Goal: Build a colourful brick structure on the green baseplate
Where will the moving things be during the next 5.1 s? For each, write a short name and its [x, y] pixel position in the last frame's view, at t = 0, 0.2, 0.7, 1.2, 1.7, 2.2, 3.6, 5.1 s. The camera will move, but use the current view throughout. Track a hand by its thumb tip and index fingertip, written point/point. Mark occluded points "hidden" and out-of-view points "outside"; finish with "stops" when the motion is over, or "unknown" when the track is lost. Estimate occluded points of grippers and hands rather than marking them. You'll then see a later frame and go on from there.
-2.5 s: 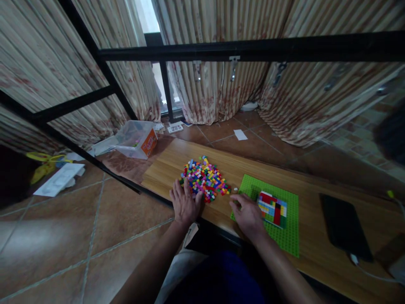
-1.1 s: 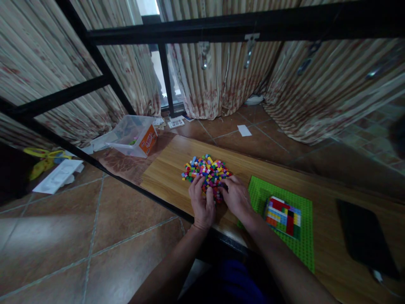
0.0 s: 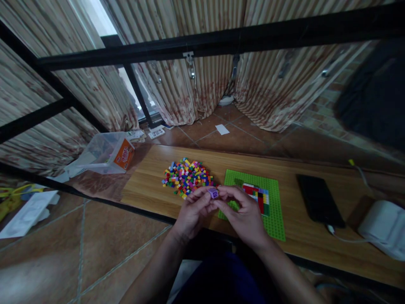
square purple brick: [214, 193] [218, 196] [222, 209] [230, 217] [211, 202] [205, 194] [208, 190] [218, 192]
left hand: [211, 194]/[214, 190] [215, 197]/[218, 190] [226, 209]/[224, 207] [234, 216]/[233, 217] [212, 202]/[212, 200] [203, 197]/[206, 190] [210, 200]/[211, 191] [207, 200]/[209, 191]
right hand: [217, 201]/[215, 191] [218, 202]/[214, 191] [223, 214]/[221, 209] [233, 221]/[234, 215] [223, 200]/[217, 196] [211, 193]/[204, 191] [258, 186]/[256, 186] [222, 193]/[218, 190]

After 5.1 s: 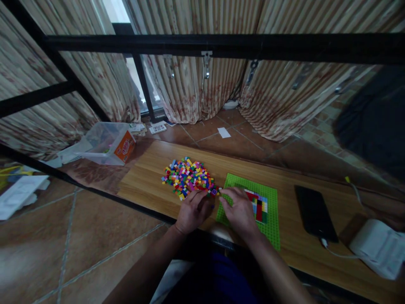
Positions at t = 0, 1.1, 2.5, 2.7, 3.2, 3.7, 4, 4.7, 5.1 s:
small purple brick: hidden [213, 208] [261, 193] [259, 193] [260, 194] [258, 193] hidden hidden hidden
left hand: [207, 202]/[209, 193] [185, 211]/[184, 196] [192, 199]/[194, 191] stops
right hand: [223, 196]/[219, 193] [213, 207]/[210, 208] [263, 195]/[260, 193] [261, 195]/[258, 193] [260, 195]/[258, 194] [259, 195]/[257, 194] [269, 194]/[268, 190] [205, 213]/[202, 213] [202, 212]/[200, 213]

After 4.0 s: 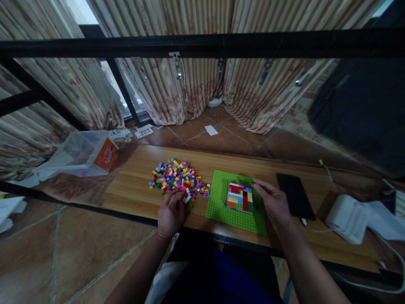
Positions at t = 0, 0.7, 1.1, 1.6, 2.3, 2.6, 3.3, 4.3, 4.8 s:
small dark green brick: [190, 208] [190, 208] [187, 211] [251, 195] [245, 186] [245, 185] [243, 186] hidden hidden
right hand: [253, 186]/[252, 182] [194, 212]/[191, 213] [191, 212]/[190, 214] [252, 198]/[251, 194] [247, 187]/[244, 186] [248, 187]/[243, 186] [245, 187]/[242, 187] [233, 211]/[242, 183] [237, 203]/[239, 186]

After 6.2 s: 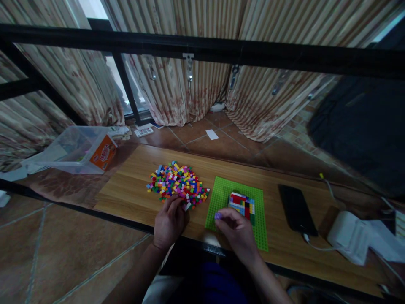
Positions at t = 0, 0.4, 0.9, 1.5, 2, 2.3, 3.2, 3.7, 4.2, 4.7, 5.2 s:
square purple brick: [218, 216] [246, 209] [246, 208] [243, 202] [236, 199] stops
right hand: [217, 219]/[217, 218] [246, 212]/[245, 207] [247, 211]/[248, 205] [244, 205]/[244, 202] [237, 202]/[238, 198] [236, 202]/[238, 197] [235, 196]/[234, 194] [235, 196]/[234, 194] [227, 211]/[221, 206] [190, 212]/[185, 209] [190, 208]/[186, 206]

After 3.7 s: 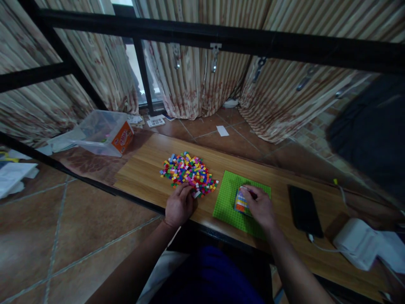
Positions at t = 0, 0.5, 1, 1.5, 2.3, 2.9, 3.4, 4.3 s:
white brick: [197, 194] [197, 194] [197, 194] [198, 194] [199, 192] [208, 200] [220, 209] [219, 203]
small pink brick: hidden hidden hidden hidden hidden [210, 195] [222, 204] [273, 195]
small pale pink brick: hidden hidden hidden hidden hidden [207, 196] [219, 204] [219, 198]
left hand: [190, 194]/[194, 188] [190, 194]/[194, 188] [189, 194]/[193, 187] [189, 195]/[194, 188] [192, 196]/[195, 188] [208, 201]/[210, 199] [224, 207]/[223, 209] [224, 201]/[221, 205]
right hand: [244, 189]/[242, 188] [236, 200]/[230, 196] [199, 199]/[194, 195] [199, 195]/[195, 193] [200, 192]/[198, 195] [211, 203]/[211, 203] [224, 207]/[221, 206] [276, 197]/[269, 196]

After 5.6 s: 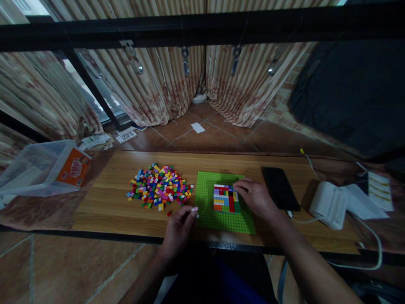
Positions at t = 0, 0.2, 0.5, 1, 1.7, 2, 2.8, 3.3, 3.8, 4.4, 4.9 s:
small pale pink brick: [195, 209] [195, 208] [195, 208] [193, 210] [195, 215] [225, 198] [234, 187] [235, 187] [234, 188] hidden hidden
left hand: [198, 213]/[198, 214] [198, 213]/[198, 215] [198, 213]/[199, 214] [196, 214]/[198, 215] [197, 218]/[199, 222] [195, 216]/[197, 219] [196, 216]/[198, 219] [196, 216]/[198, 219] [196, 217]/[198, 219] [192, 212]/[193, 210] [190, 214]/[190, 213]
right hand: [235, 187]/[231, 191] [234, 187]/[230, 191] [235, 188]/[231, 190] [200, 212]/[198, 207] [197, 214]/[196, 219] [225, 202]/[223, 199] [236, 188]/[232, 187] [234, 188]/[234, 186] [233, 189]/[233, 186] [239, 191]/[239, 186] [194, 220]/[197, 213]

